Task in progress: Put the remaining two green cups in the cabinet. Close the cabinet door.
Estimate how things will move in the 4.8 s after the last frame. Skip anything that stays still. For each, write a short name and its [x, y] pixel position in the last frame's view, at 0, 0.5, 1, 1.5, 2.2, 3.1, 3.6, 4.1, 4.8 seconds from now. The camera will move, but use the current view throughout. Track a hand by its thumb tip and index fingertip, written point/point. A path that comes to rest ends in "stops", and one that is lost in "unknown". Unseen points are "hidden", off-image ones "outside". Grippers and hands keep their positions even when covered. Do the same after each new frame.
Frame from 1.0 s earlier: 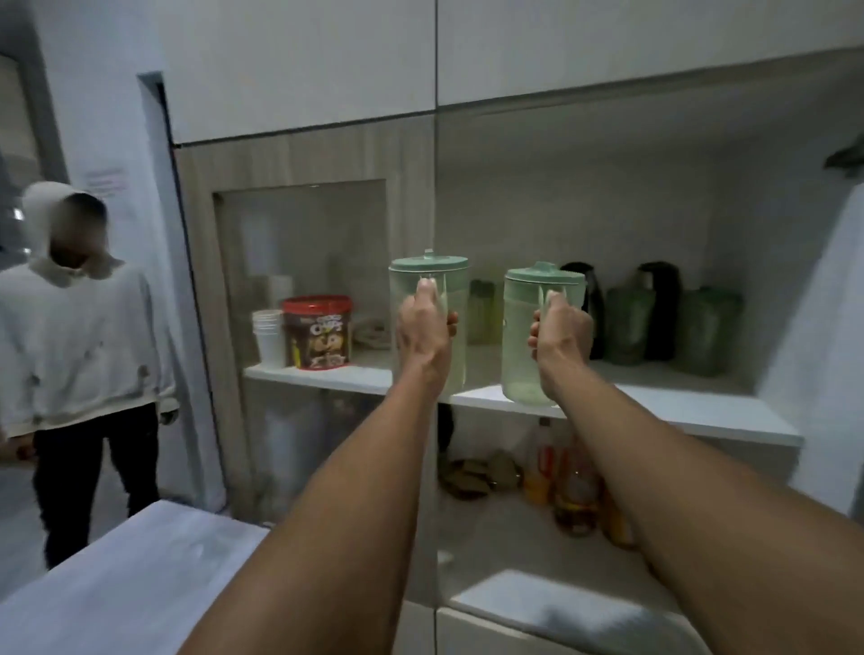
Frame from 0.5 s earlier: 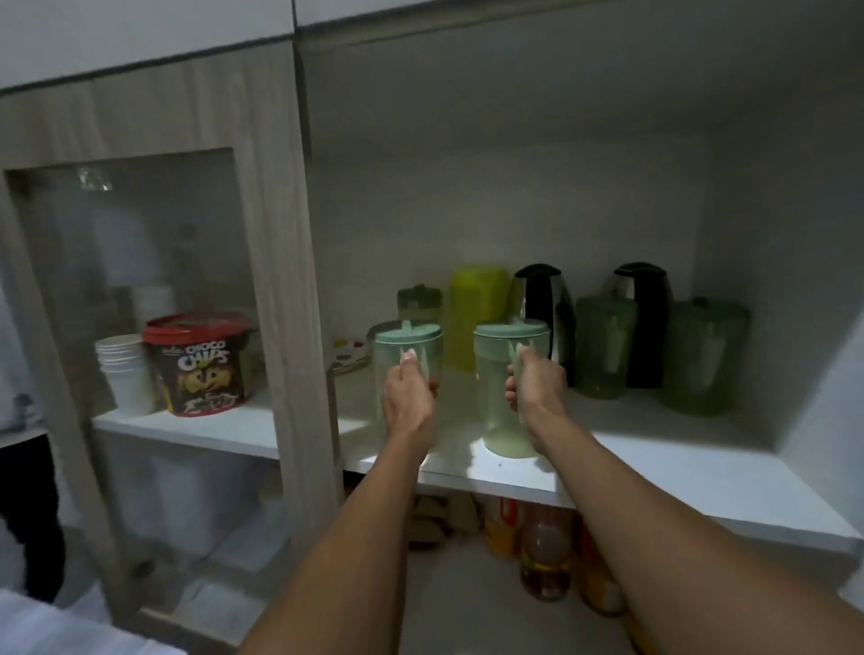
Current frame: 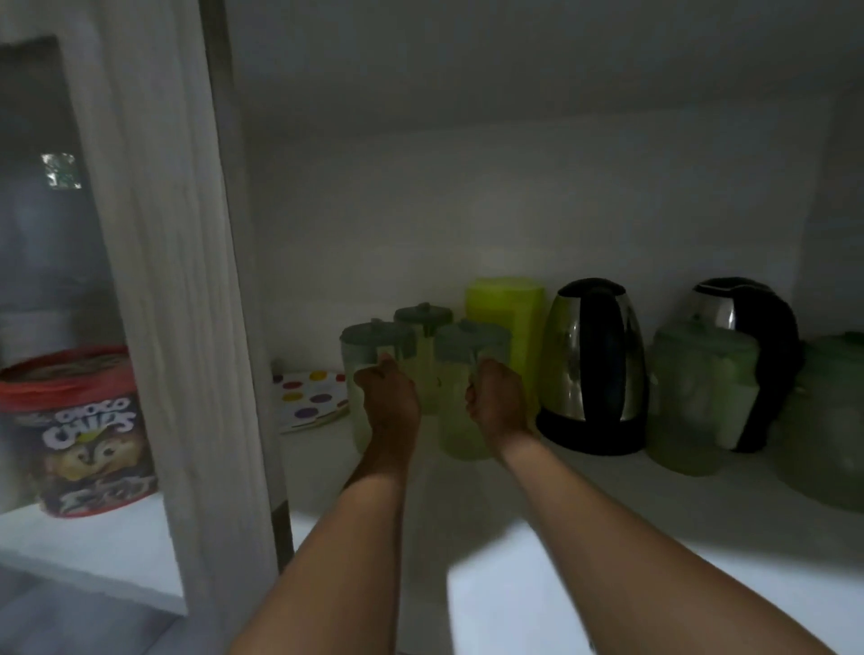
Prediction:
green lidded plastic cup: [377, 385] [370, 372] [362, 398] [362, 398] [362, 398] [362, 398] [362, 398] [362, 398] hidden
green lidded plastic cup: [471, 389] [453, 377] [450, 381] [450, 381] [450, 381] [450, 381] [450, 381] [450, 381] hidden
left hand: [386, 354]/[391, 372] [380, 339]/[374, 365] [433, 399]/[413, 418] outside/[494, 542] unknown
right hand: [485, 364]/[475, 382] [470, 332]/[456, 369] [522, 406]/[534, 412] outside unknown

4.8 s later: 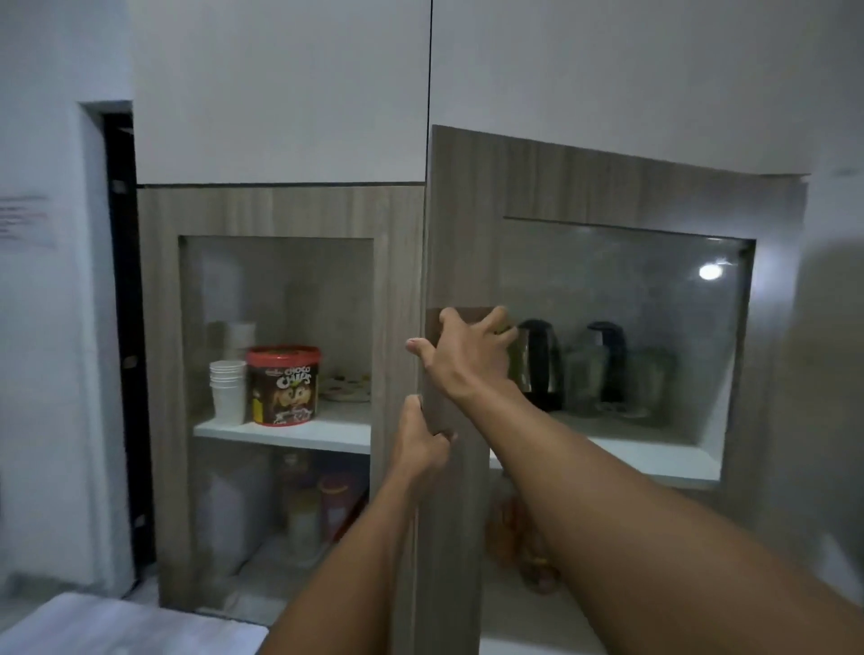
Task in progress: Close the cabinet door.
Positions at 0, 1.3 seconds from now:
wood-framed glass cabinet door: [607, 412] [590, 378]
left hand: [449, 429]/[436, 407] [445, 379]/[412, 354]
right hand: [412, 339]/[444, 332] [433, 329]/[451, 319]

